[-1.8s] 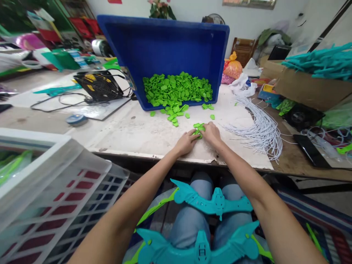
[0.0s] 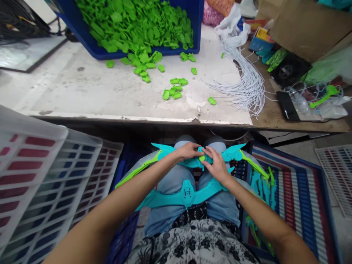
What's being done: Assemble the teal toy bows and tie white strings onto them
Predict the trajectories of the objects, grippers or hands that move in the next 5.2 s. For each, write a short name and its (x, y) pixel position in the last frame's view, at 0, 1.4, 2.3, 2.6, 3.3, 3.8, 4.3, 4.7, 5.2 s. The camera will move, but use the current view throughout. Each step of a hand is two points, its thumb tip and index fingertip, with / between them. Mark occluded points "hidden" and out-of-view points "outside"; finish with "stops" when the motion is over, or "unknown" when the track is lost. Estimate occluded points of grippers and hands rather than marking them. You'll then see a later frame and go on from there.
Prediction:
teal toy bow with green tips: (201, 159) (201, 150) (203, 149) (202, 149) (203, 147) (202, 152) stops
teal toy bow with green tips: (188, 194) (188, 194) (188, 194) (188, 194) (188, 194) (187, 193) (200, 179) stops
small green plastic cap: (202, 158) hidden hidden hidden hidden (202, 150) stops
small green plastic cap: (212, 100) (213, 109) (203, 154) (201, 154) (201, 144) hidden hidden hidden hidden
small green plastic cap: hidden hidden hidden hidden (176, 94) (178, 98) (211, 112) (213, 114) (200, 183)
left hand: (207, 155)/(203, 154) (204, 150)/(198, 150) (204, 150)/(201, 149) (204, 152)/(198, 149) (201, 154)/(204, 147) (180, 203)/(185, 185) (192, 191)/(200, 168) (200, 179)/(201, 175) (201, 177)/(202, 175)
right hand: (202, 160)/(204, 145) (213, 109)/(209, 108) (202, 157)/(201, 153) (200, 155)/(204, 141) (201, 136)/(196, 135) (178, 99)/(178, 96) (209, 107)/(206, 109) (215, 116)/(210, 113) (203, 188)/(199, 185)

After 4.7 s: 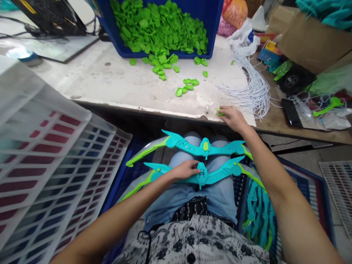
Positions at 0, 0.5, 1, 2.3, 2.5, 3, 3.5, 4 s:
small green plastic cap: (219, 112) (203, 174) stops
small green plastic cap: hidden hidden hidden hidden (181, 90) (206, 109) (205, 176) (204, 181)
left hand: (203, 172)/(203, 169) (203, 170)/(204, 169) (206, 171)/(203, 170) (196, 188)/(203, 166) (195, 182)/(204, 165) (205, 174)/(202, 172) (206, 170)/(203, 173) (207, 177)/(203, 173)
right hand: (221, 115)/(217, 112) (204, 180)/(201, 177) (202, 179)/(202, 166) (176, 94)/(175, 96) (183, 94)/(180, 92) (206, 111)/(204, 109) (206, 181)/(202, 176) (204, 183)/(203, 176)

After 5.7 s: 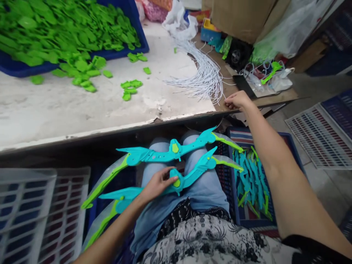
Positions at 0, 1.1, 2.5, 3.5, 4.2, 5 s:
teal toy bow with green tips: (175, 150) (175, 150) (175, 150) (169, 151) (168, 152) (170, 148)
teal toy bow with green tips: (176, 182) (167, 183) (173, 185) (175, 190) stops
white string: (223, 94) (225, 121) (186, 199) stops
white string: hidden hidden (212, 98) (240, 109) (233, 112) (218, 148)
left hand: (179, 177)/(178, 169) (237, 175)/(240, 176) (151, 190)/(152, 187) (232, 155)/(236, 155) (238, 157)/(240, 158) (188, 146)/(188, 150)
right hand: (221, 102)/(224, 102) (243, 173)/(240, 174) (216, 105)/(213, 106) (242, 152)/(241, 154) (240, 156)/(238, 156) (239, 156)/(246, 146)

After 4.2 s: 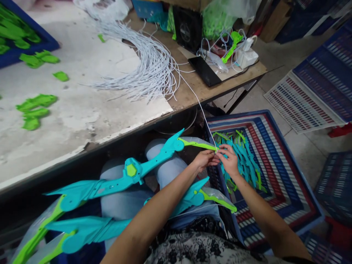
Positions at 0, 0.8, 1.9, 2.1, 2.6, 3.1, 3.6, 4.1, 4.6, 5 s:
teal toy bow with green tips: (132, 173) (135, 167) (150, 161) (151, 161) (149, 165) (84, 211) (87, 211) (68, 226) (76, 221) (69, 228)
white string: (199, 104) (182, 158) outside (35, 255) (21, 263) outside outside outside outside outside
left hand: (216, 153)/(218, 154) (139, 170)/(138, 175) outside outside outside outside outside outside outside unknown
right hand: (218, 152)/(216, 152) (217, 153)/(221, 139) (123, 181)/(109, 178) (121, 183)/(112, 178) (120, 185)/(112, 179) (20, 220)/(1, 216) outside outside outside outside

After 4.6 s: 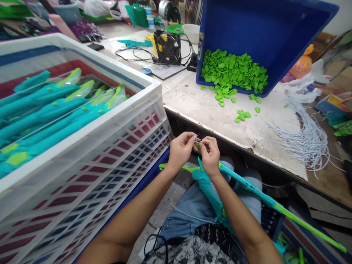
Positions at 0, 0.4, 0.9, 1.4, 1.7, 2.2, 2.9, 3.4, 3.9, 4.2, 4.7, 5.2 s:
teal toy bow with green tips: (249, 186) (250, 188) (255, 189) (254, 198) (250, 198) (247, 193) stops
teal toy bow with green tips: (222, 213) (222, 213) (222, 213) (222, 213) (222, 213) (225, 216) (235, 230) (236, 230) (236, 230) (237, 230) (232, 235) (220, 221)
white string: (208, 222) (208, 222) (208, 222) (208, 222) (208, 222) (208, 222) (210, 239) (210, 228) (211, 227) (212, 227) (203, 228) (200, 215)
white string: (247, 183) (254, 184) (264, 187) (257, 203) (257, 212) (193, 162) stops
left hand: (197, 137)/(197, 138) (202, 141)/(200, 142) (203, 144)/(203, 143) (200, 148)/(202, 149) (199, 150)/(200, 152) (172, 190)/(173, 194) (167, 180)/(169, 179) (169, 167)/(171, 165) (169, 166)/(172, 164) (170, 166)/(173, 166) (171, 165)/(171, 163) (174, 163)/(175, 162)
right hand: (202, 143)/(200, 145) (202, 140)/(197, 138) (203, 142)/(198, 141) (203, 147)/(199, 149) (203, 151)/(200, 153) (198, 158)/(195, 159) (181, 182)/(177, 168) (184, 181)/(182, 167) (185, 181)/(182, 167) (184, 180)/(182, 167) (179, 171)/(176, 161) (172, 161)/(175, 165)

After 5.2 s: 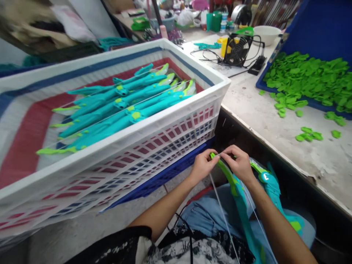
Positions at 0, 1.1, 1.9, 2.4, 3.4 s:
teal toy bow with green tips: (290, 224) (290, 224) (290, 224) (290, 224) (299, 244)
teal toy bow with green tips: (250, 235) (255, 226) (259, 242) (258, 249) (268, 255)
white string: (224, 216) (240, 218) (241, 223) (234, 227) (266, 214)
left hand: (219, 156)/(218, 156) (222, 147)/(219, 148) (223, 154)/(222, 154) (222, 159)/(222, 161) (254, 229)/(259, 223)
right hand: (220, 154)/(221, 158) (224, 153)/(219, 153) (223, 152)/(218, 152) (223, 156)/(220, 159) (291, 231)/(280, 219)

